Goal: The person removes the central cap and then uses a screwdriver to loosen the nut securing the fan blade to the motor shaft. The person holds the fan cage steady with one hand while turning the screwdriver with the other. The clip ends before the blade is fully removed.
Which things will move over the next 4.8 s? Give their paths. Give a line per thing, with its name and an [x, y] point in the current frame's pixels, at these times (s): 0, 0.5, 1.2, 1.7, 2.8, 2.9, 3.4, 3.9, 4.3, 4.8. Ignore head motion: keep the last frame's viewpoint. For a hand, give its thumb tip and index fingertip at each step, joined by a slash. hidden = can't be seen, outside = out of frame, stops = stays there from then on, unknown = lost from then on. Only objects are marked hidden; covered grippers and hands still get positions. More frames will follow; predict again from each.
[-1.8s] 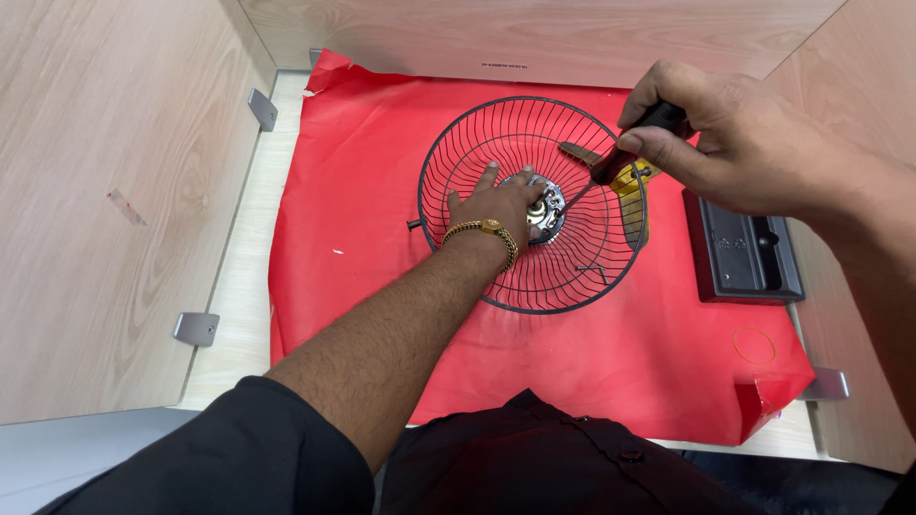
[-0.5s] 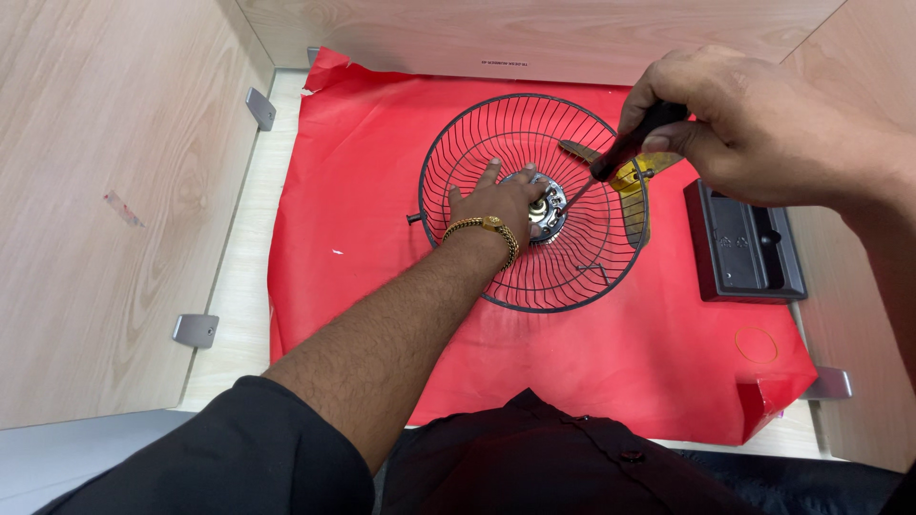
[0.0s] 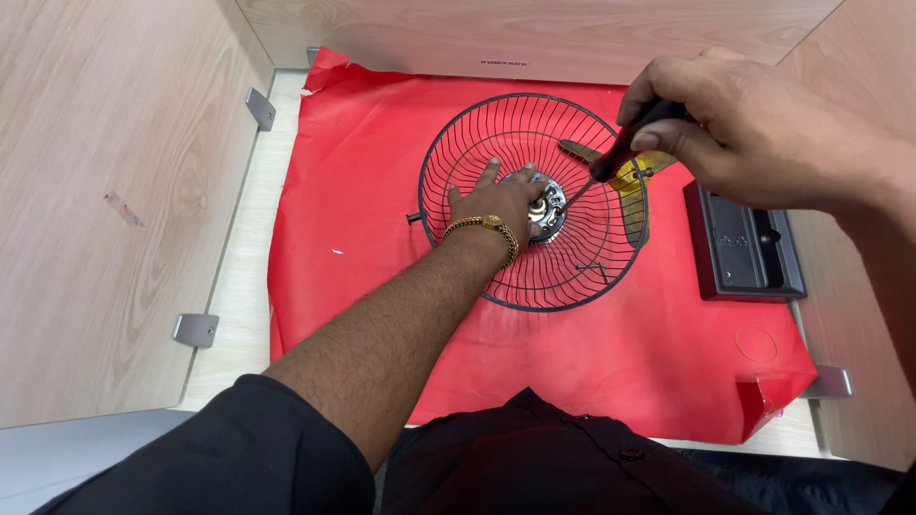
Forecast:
right hand: [643, 137]/[639, 122] [636, 120]/[638, 103] [626, 139]/[614, 118] [627, 124]/[631, 104] [616, 115]/[625, 87] [630, 117]/[657, 97] [625, 118]/[662, 104] [624, 127]/[666, 109] [619, 149]/[629, 102] [632, 127]/[661, 102]

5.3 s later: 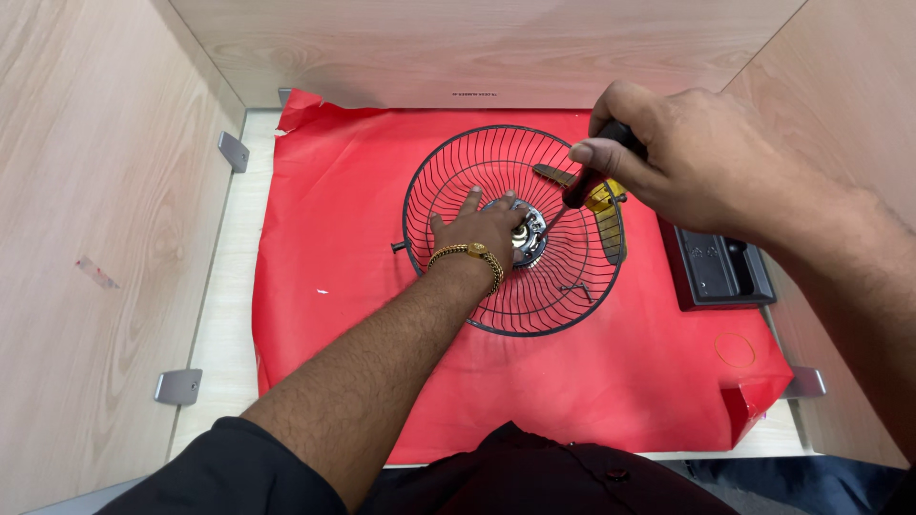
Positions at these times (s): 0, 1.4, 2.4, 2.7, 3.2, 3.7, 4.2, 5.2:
left hand: [514, 260]/[526, 211] [516, 261]/[528, 210] [509, 261]/[519, 212] [502, 262]/[518, 211] [507, 260]/[518, 209] [507, 258]/[517, 207] [506, 262]/[516, 208] [506, 258]/[509, 199]
right hand: [595, 151]/[618, 138] [589, 167]/[598, 141] [604, 162]/[598, 132] [596, 154]/[603, 123] [603, 124]/[636, 117] [592, 139]/[622, 109] [634, 150]/[632, 104] [593, 144]/[630, 119]

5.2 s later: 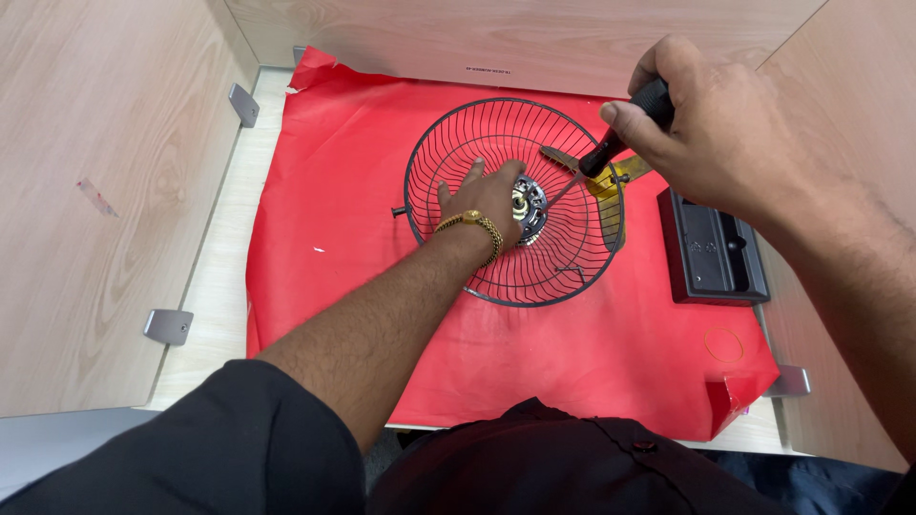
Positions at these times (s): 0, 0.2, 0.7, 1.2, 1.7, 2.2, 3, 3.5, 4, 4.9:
left hand: [513, 232]/[520, 172] [537, 231]/[527, 171] [534, 235]/[538, 211] [545, 237]/[541, 203] [532, 235]/[538, 207] [532, 232]/[537, 207] [532, 228]/[535, 208] [529, 237]/[534, 208] [527, 228]/[533, 209] [537, 239]/[518, 155]
right hand: [616, 113]/[656, 91] [617, 114]/[654, 92] [620, 132]/[657, 96] [615, 135]/[648, 94] [592, 147]/[632, 106] [609, 138]/[626, 92] [613, 130]/[630, 91] [607, 131]/[648, 94] [617, 127]/[656, 96] [618, 125]/[653, 102]

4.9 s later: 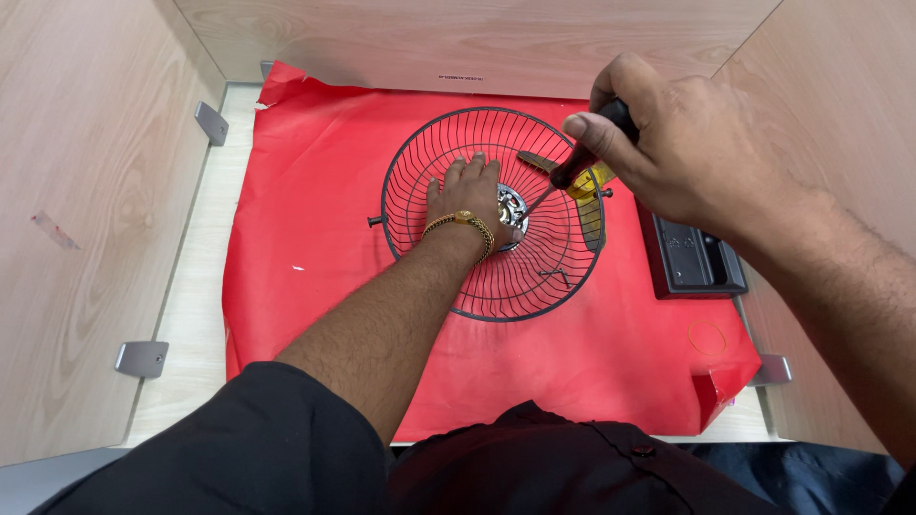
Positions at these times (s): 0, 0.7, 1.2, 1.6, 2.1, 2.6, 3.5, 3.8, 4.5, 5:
right hand: [587, 130]/[619, 106] [599, 131]/[616, 92] [596, 117]/[605, 85] [577, 117]/[608, 105] [586, 121]/[609, 101] [592, 125]/[603, 90] [603, 137]/[611, 95] [597, 137]/[606, 99] [590, 117]/[615, 101] [605, 141]/[625, 94]

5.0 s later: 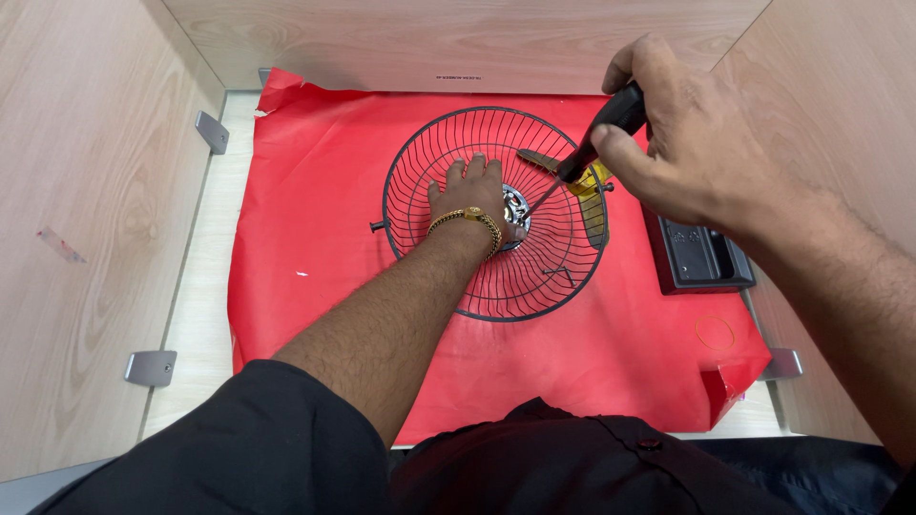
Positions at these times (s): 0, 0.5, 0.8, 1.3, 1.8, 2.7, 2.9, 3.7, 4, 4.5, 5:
right hand: [604, 135]/[623, 87] [611, 130]/[624, 95] [612, 133]/[619, 85] [605, 120]/[617, 86] [597, 112]/[621, 104] [598, 130]/[618, 92] [588, 120]/[613, 98] [581, 124]/[597, 102] [586, 137]/[611, 110] [593, 129]/[597, 102] [597, 117]/[603, 99]

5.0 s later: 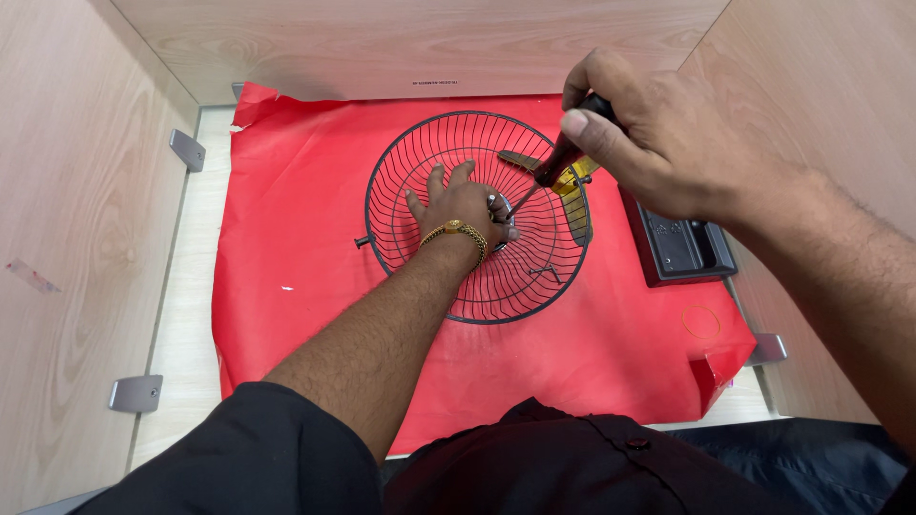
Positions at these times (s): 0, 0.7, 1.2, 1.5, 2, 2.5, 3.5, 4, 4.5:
right hand: [573, 121]/[578, 102] [570, 130]/[571, 92] [569, 133]/[585, 116] [569, 131]/[574, 102] [567, 134]/[590, 112] [561, 141]/[579, 118] [578, 133]/[600, 115] [596, 148]/[611, 124] [587, 149]/[614, 137]

